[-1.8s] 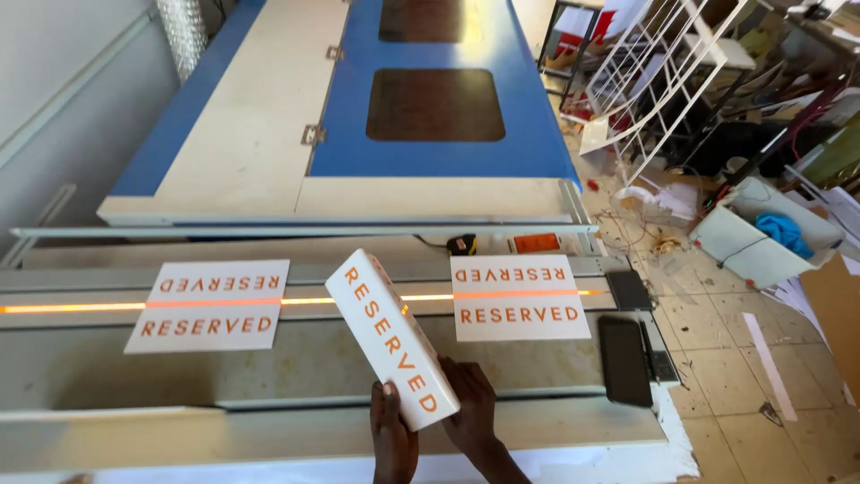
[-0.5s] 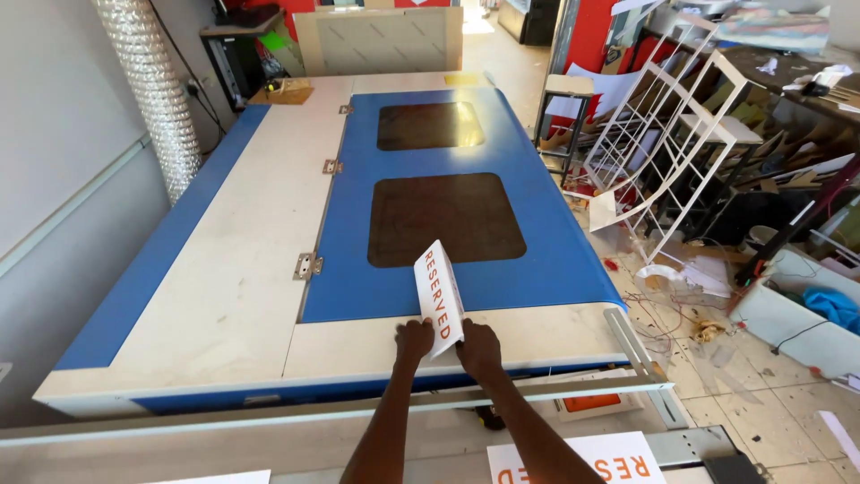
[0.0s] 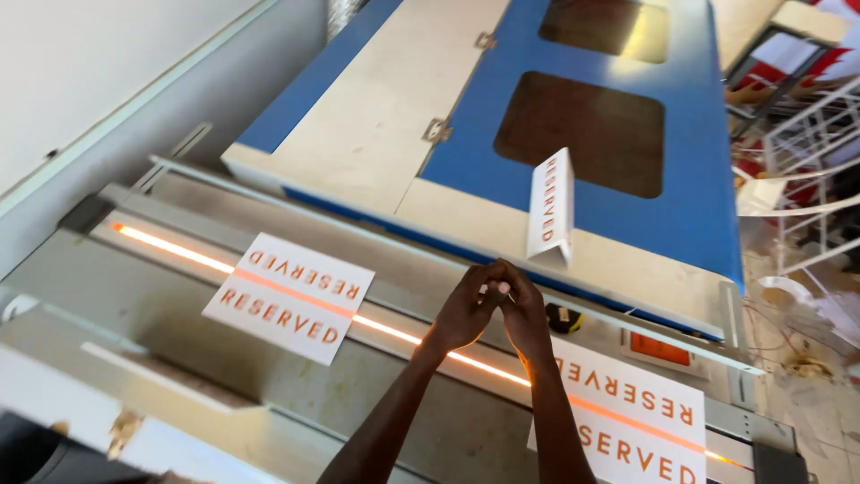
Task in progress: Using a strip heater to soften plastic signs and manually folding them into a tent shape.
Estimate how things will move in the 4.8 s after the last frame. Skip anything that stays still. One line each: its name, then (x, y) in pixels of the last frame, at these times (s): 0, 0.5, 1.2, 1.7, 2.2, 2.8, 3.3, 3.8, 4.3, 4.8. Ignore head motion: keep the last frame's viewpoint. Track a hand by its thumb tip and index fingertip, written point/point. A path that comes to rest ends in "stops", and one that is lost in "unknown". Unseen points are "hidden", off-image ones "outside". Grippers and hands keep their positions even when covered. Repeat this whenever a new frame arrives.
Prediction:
white plastic RESERVED sign: (289, 297) (289, 297) (303, 297) (302, 321) (299, 325) (298, 324) (310, 327) (310, 327) (310, 327) (316, 341)
left hand: (504, 284)/(507, 271) (384, 397)/(383, 368) (204, 275)/(222, 259) (221, 281)/(230, 264) (223, 282)/(239, 257) (223, 278)/(238, 244) (223, 285)/(235, 243) (224, 288)/(232, 242) (224, 287)/(232, 241) (203, 293)/(221, 267)
right hand: (492, 282)/(491, 261) (383, 369)/(381, 353) (339, 325)/(339, 313) (336, 335)/(346, 322) (337, 332)/(348, 322) (339, 334)/(348, 322) stops

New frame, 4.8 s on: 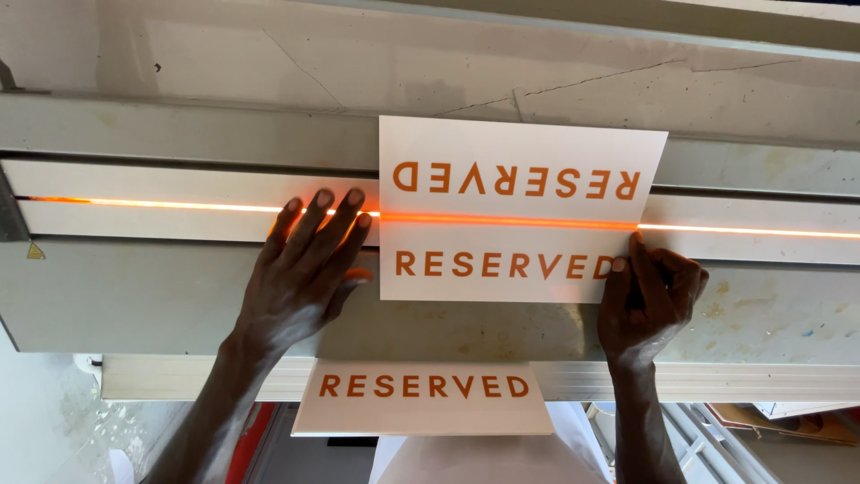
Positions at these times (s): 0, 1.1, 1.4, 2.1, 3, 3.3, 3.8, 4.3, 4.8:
left hand: (372, 270)/(368, 219) (357, 291)/(353, 241) (359, 292)/(354, 239) (415, 259)/(378, 179) (517, 312)/(550, 272) (520, 308)/(548, 263) (521, 307)/(550, 264) (518, 302)/(546, 263) (515, 295)/(541, 261)
right hand: (627, 257)/(635, 237) (626, 257)/(634, 239) (626, 257)/(634, 237) (626, 254)/(634, 235) (626, 253)/(639, 231) (627, 255)/(639, 231) (628, 253)/(639, 232) (632, 253)/(650, 231) (520, 204)/(525, 112)

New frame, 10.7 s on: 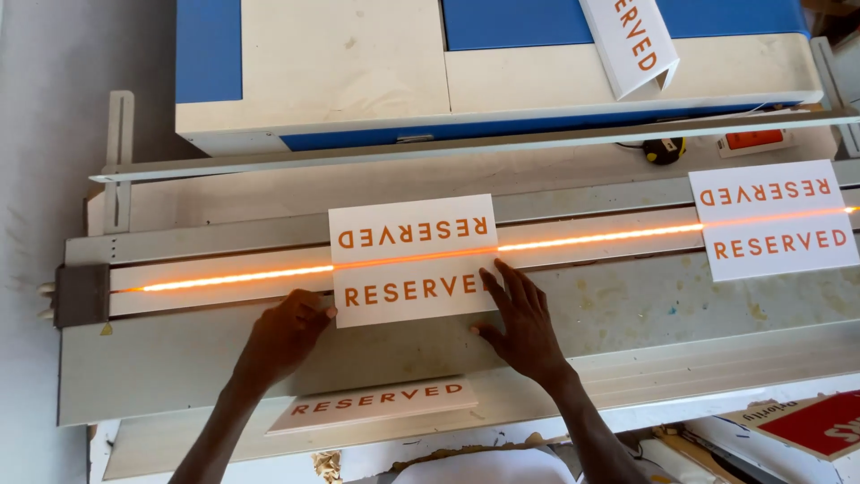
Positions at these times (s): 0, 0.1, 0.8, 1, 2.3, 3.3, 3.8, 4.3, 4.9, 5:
white plastic RESERVED sign: (415, 259) (417, 258) (498, 262) (681, 387) (661, 377) (655, 369) (659, 370) (643, 365) stops
left hand: (334, 310)/(320, 305) (352, 326)/(325, 295) (443, 305)/(425, 276) (684, 461)/(692, 346) (611, 373)/(630, 371) (667, 393)/(635, 361) (680, 402)/(645, 363) (622, 390)/(630, 353) (593, 396)/(612, 358) (587, 397)/(610, 359)
right hand: (469, 327)/(480, 273) (464, 332)/(473, 277) (587, 274)/(563, 255) (723, 342)/(688, 301) (707, 355)/(683, 351) (669, 394)/(669, 355) (671, 400)/(667, 355) (663, 389)/(664, 352) (663, 389)/(657, 355) (670, 385)/(664, 350)

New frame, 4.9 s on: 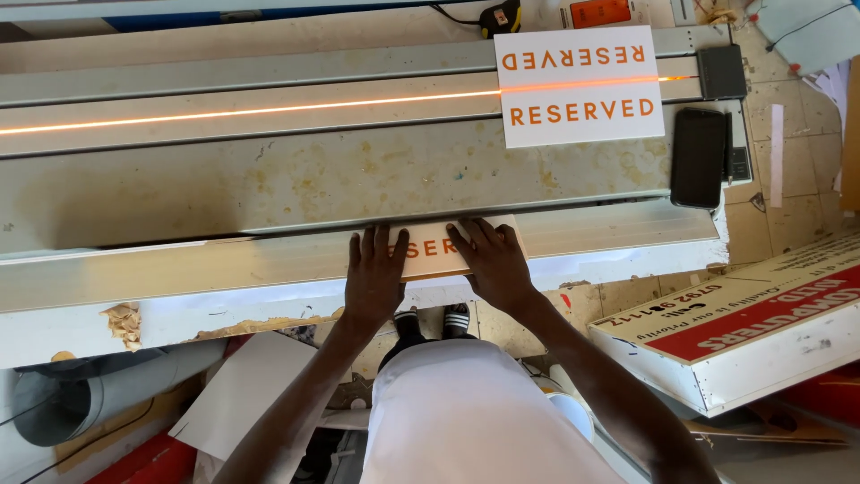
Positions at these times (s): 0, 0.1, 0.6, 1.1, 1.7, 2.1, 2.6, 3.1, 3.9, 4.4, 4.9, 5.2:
white plastic RESERVED sign: (437, 247) (437, 248) (438, 253) (437, 253) (437, 232) (435, 218) (432, 222) (419, 223) (421, 226) (426, 241) (422, 246) (424, 250)
left hand: (397, 276)/(403, 233) (394, 278)/(404, 234) (392, 280)/(404, 241) (430, 285)/(409, 238) (419, 232)/(441, 223) (412, 219)/(434, 209) (413, 220)/(430, 213) (370, 216)/(376, 210) (413, 231)/(412, 204) (424, 241)/(423, 234) (414, 255)/(411, 251) (415, 258)/(421, 239)
right hand: (467, 270)/(448, 231) (473, 265)/(457, 226) (493, 251)/(480, 225) (481, 276)/(461, 229) (466, 233)/(446, 209) (464, 211)/(440, 195) (465, 213)/(439, 198) (461, 210)/(434, 190) (458, 219)/(439, 203) (454, 246)/(446, 232) (459, 247)/(447, 233) (456, 266)/(441, 236)

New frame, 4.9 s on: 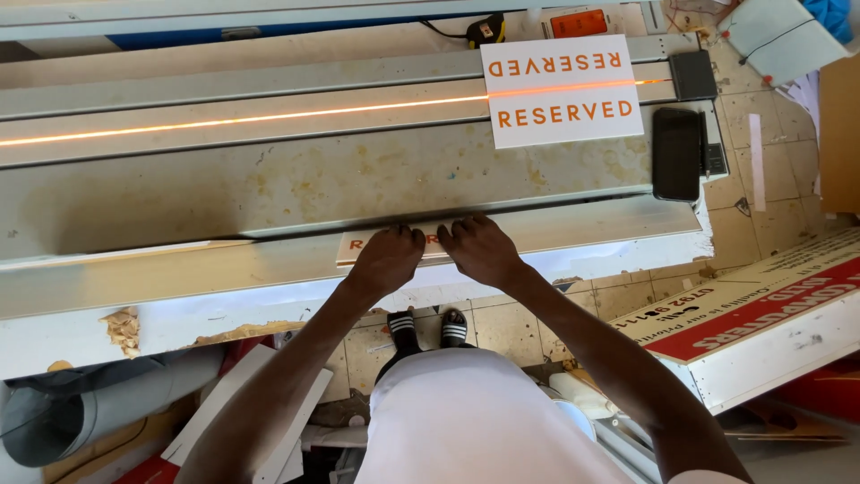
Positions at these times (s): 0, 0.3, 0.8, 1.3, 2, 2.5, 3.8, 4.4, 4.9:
white plastic RESERVED sign: (419, 245) (421, 247) (424, 253) (425, 253) (419, 253) (433, 251) (386, 179) stops
left hand: (412, 254)/(408, 249) (413, 255)/(418, 236) (423, 276)/(420, 240) (425, 282)/(424, 240) (400, 285)/(388, 235) (394, 290)/(387, 235) (323, 190)/(298, 157) (287, 168)/(299, 162) (286, 168)/(301, 168)
right hand: (455, 244)/(443, 231) (453, 262)/(437, 233) (464, 261)/(459, 227) (465, 262)/(460, 228) (450, 280)/(460, 228) (477, 263)/(499, 216) (429, 196)/(466, 154) (435, 179)/(462, 148) (450, 166)/(457, 142)

